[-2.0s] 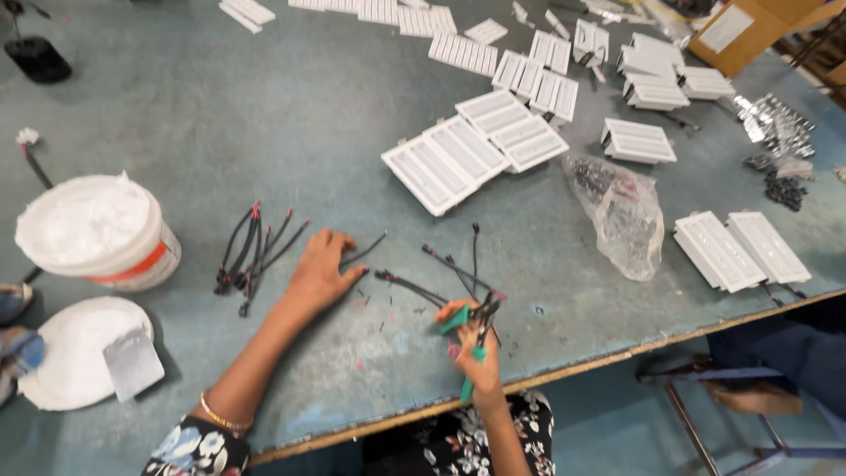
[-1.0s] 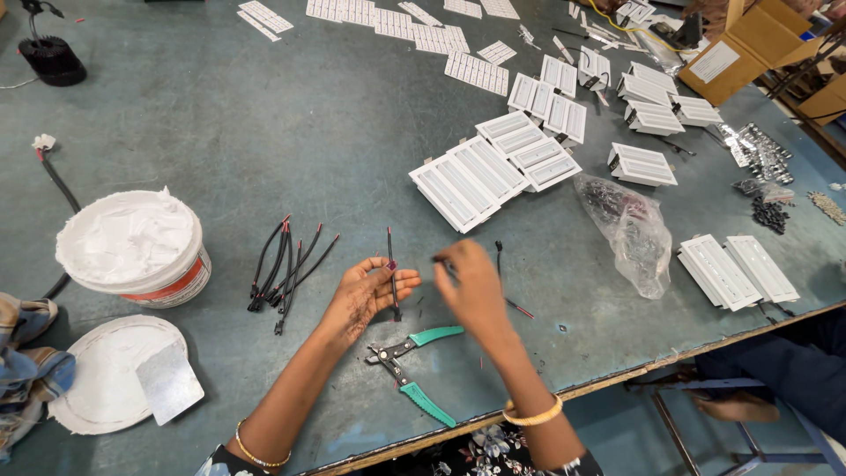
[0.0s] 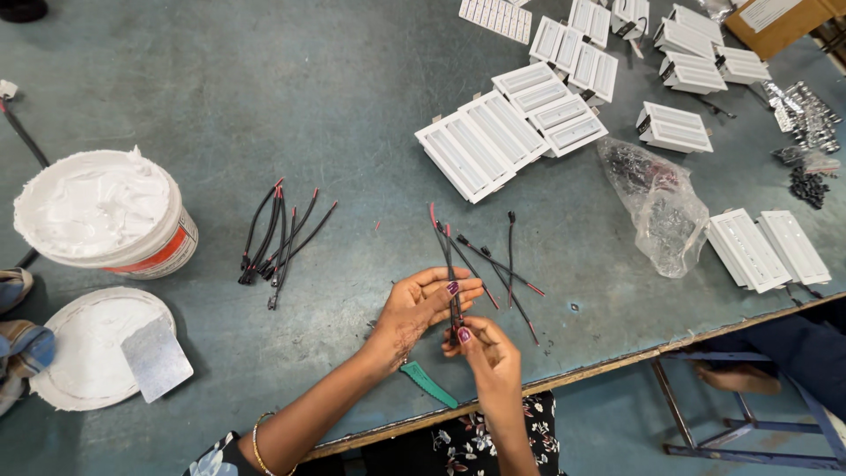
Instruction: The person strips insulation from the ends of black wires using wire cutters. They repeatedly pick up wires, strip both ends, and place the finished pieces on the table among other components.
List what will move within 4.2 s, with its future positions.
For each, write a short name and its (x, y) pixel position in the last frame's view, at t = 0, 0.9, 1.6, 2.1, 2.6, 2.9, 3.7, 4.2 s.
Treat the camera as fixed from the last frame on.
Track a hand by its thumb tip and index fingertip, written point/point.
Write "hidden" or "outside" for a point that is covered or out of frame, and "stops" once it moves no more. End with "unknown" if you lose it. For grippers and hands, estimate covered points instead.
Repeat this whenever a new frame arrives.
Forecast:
black wire with connector: (449, 275) (452, 295) (468, 295) (464, 301) (464, 306) (465, 307) (447, 326) (447, 328)
black wire with connector: (453, 284) (454, 301) (471, 301) (467, 308) (467, 314) (467, 314) (452, 336) (455, 337)
left hand: (454, 283)/(466, 274) (455, 310)/(468, 299) (471, 332)/(482, 325) (468, 337)/(478, 333) (467, 338)/(478, 331) (467, 340)/(476, 334) (446, 317)/(462, 311) (442, 301)/(461, 294)
right hand: (463, 332)/(454, 322) (464, 353)/(452, 343) (472, 355)/(459, 346) (462, 364)/(452, 359) (463, 371)/(452, 366) (463, 369)/(453, 366) (455, 384)/(446, 382) (454, 392)/(444, 391)

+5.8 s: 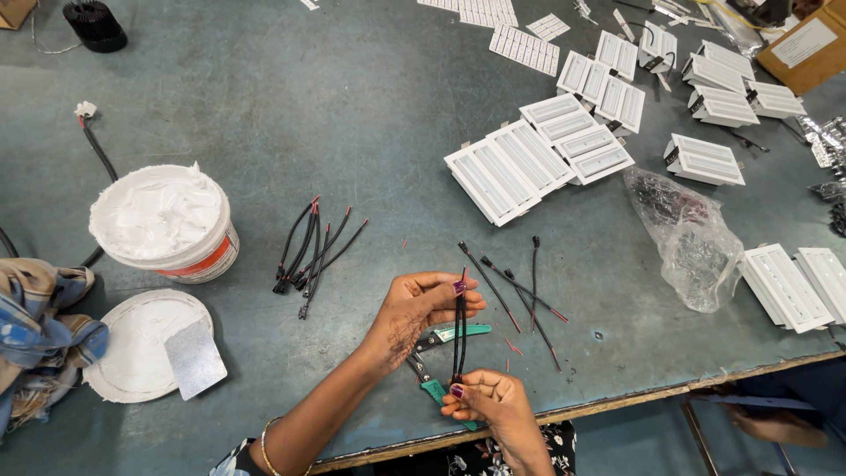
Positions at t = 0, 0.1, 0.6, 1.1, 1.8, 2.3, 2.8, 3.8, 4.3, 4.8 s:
green-handled wire cutters: (426, 361) (426, 361) (426, 361) (426, 361) (426, 361) (443, 349) (505, 369) (501, 386) (492, 389) (488, 389)
black wire with connector: (456, 331) (456, 330) (436, 335) (431, 304) (425, 266) stops
black wire with connector: (464, 331) (464, 330) (448, 344) (417, 331) (369, 312) (373, 310) (470, 326) (496, 356) (495, 357) (494, 364)
left hand: (455, 283)/(473, 286) (454, 284)/(471, 287) (426, 283)/(439, 296) (361, 183)/(372, 189) (400, 256)/(405, 273) (413, 270)/(414, 285) (468, 319)/(466, 337) (486, 359)/(492, 372) (484, 362)/(487, 378) (484, 368)/(484, 384)
right hand: (460, 387)/(451, 387) (459, 388)/(452, 389) (453, 396)/(446, 395) (443, 389)/(439, 385) (426, 382)/(464, 304) (450, 373)/(463, 322) (503, 414)/(476, 387) (491, 451)/(477, 405) (494, 454)/(485, 397) (497, 457)/(477, 413)

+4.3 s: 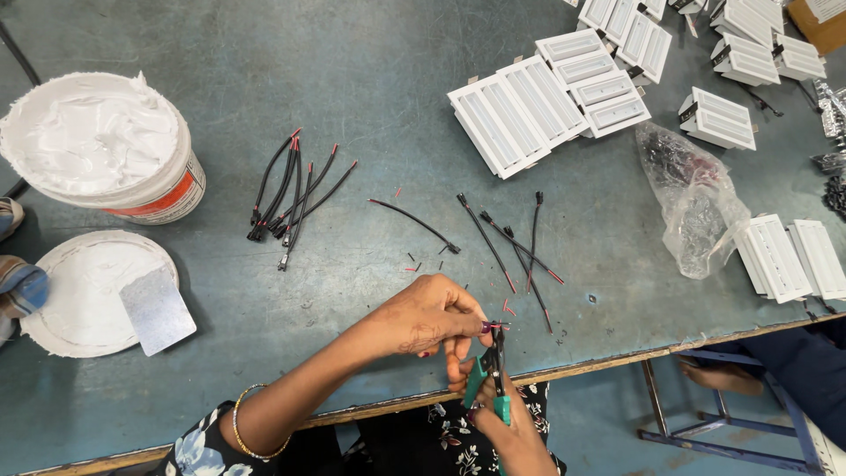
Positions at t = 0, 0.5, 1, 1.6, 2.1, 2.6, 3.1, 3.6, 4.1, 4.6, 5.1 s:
green-handled wire cutters: (493, 368) (494, 370) (493, 371) (491, 365) (491, 356) (499, 357) (502, 363) (502, 362) (505, 357) (507, 350) (508, 351)
left hand: (478, 329)/(480, 344) (479, 335)/(477, 351) (481, 343)/(475, 358) (476, 340)/(469, 352) (475, 324)/(473, 336) (478, 332)/(478, 340) (479, 337)/(483, 343) (481, 344)/(475, 351) (478, 332)/(474, 339) (482, 323)/(486, 320) (483, 323)/(489, 320)
right hand: (478, 412)/(473, 356) (482, 415)/(464, 371) (481, 415)/(463, 374) (479, 400)/(468, 379) (480, 384)/(468, 373) (487, 389)/(475, 351) (482, 393)/(479, 353) (484, 397)/(477, 366) (487, 381)/(495, 383) (492, 381)/(479, 351) (494, 383)/(481, 354)

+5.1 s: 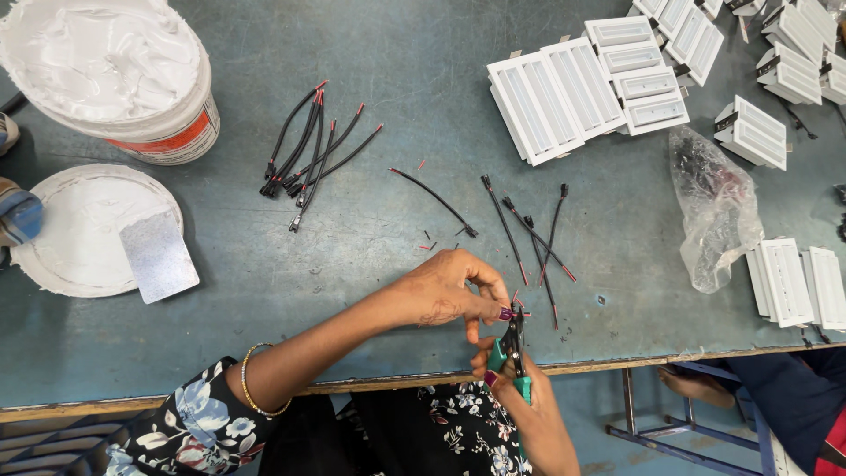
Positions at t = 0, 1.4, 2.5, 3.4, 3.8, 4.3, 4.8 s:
green-handled wire cutters: (512, 349) (560, 354) (577, 340) (515, 359) stops
black wire with connector: (510, 313) (513, 298) (512, 343) (518, 321) stops
left hand: (494, 319)/(500, 316) (499, 300)/(505, 299) (503, 348)/(497, 351) (508, 323)/(502, 326) (508, 327)/(503, 330) stops
right hand: (494, 379)/(483, 348) (523, 356)/(522, 339) (527, 344)/(540, 332) (493, 386)/(485, 358) stops

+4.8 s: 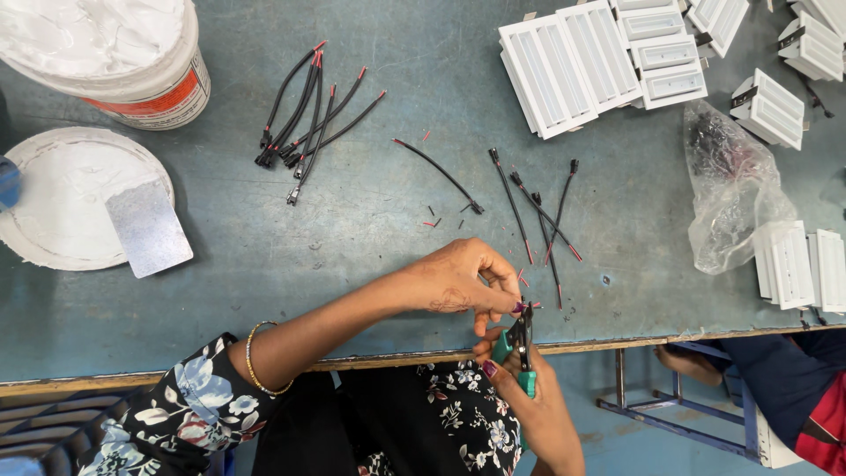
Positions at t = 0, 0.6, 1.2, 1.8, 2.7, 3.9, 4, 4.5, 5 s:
green-handled wire cutters: (521, 342) (519, 342) (520, 343) (521, 349) (523, 344) (526, 340) (526, 340) (599, 340) (595, 325)
right hand: (493, 368)/(487, 341) (496, 366)/(485, 353) (499, 373)/(487, 344) (496, 368)/(494, 336) (495, 363)/(497, 337) (503, 357)/(502, 354) (498, 355)/(500, 342) (549, 334)/(559, 315) (544, 320)/(558, 305)

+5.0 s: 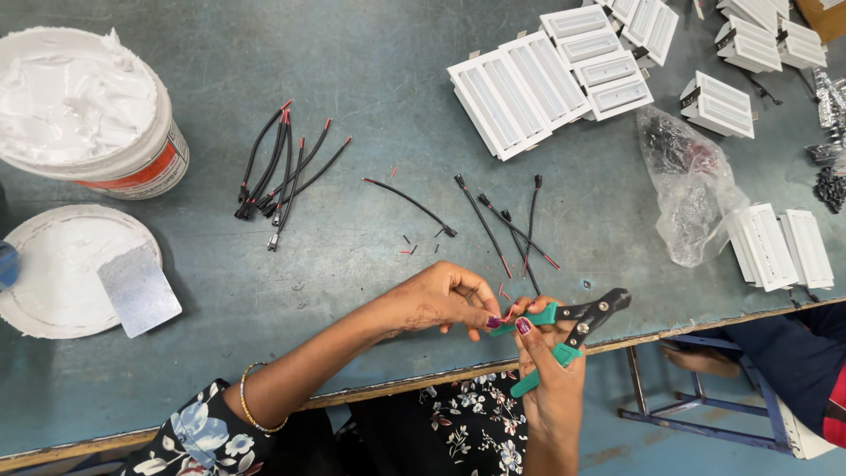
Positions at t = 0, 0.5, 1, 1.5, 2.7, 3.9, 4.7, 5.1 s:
green-handled wire cutters: (574, 325) (569, 331) (565, 341) (574, 344) (573, 340) (566, 336) (503, 343) (497, 338)
black wire with connector: (505, 317) (502, 310) (502, 305) (505, 320) (505, 323) (504, 321) (496, 284) (499, 298)
left hand: (494, 322)/(491, 322) (489, 310)/(491, 307) (490, 310)/(493, 308) (491, 323)/(497, 317) (490, 331)/(491, 323) (489, 324)/(491, 319) (482, 289)/(483, 287) (490, 306)/(489, 304)
right hand: (525, 326)/(536, 311) (513, 329)/(528, 311) (506, 333)/(528, 325) (518, 334)/(535, 327) (524, 325)/(545, 318) (524, 322)/(537, 318) (479, 365)/(477, 335) (473, 359)/(472, 334)

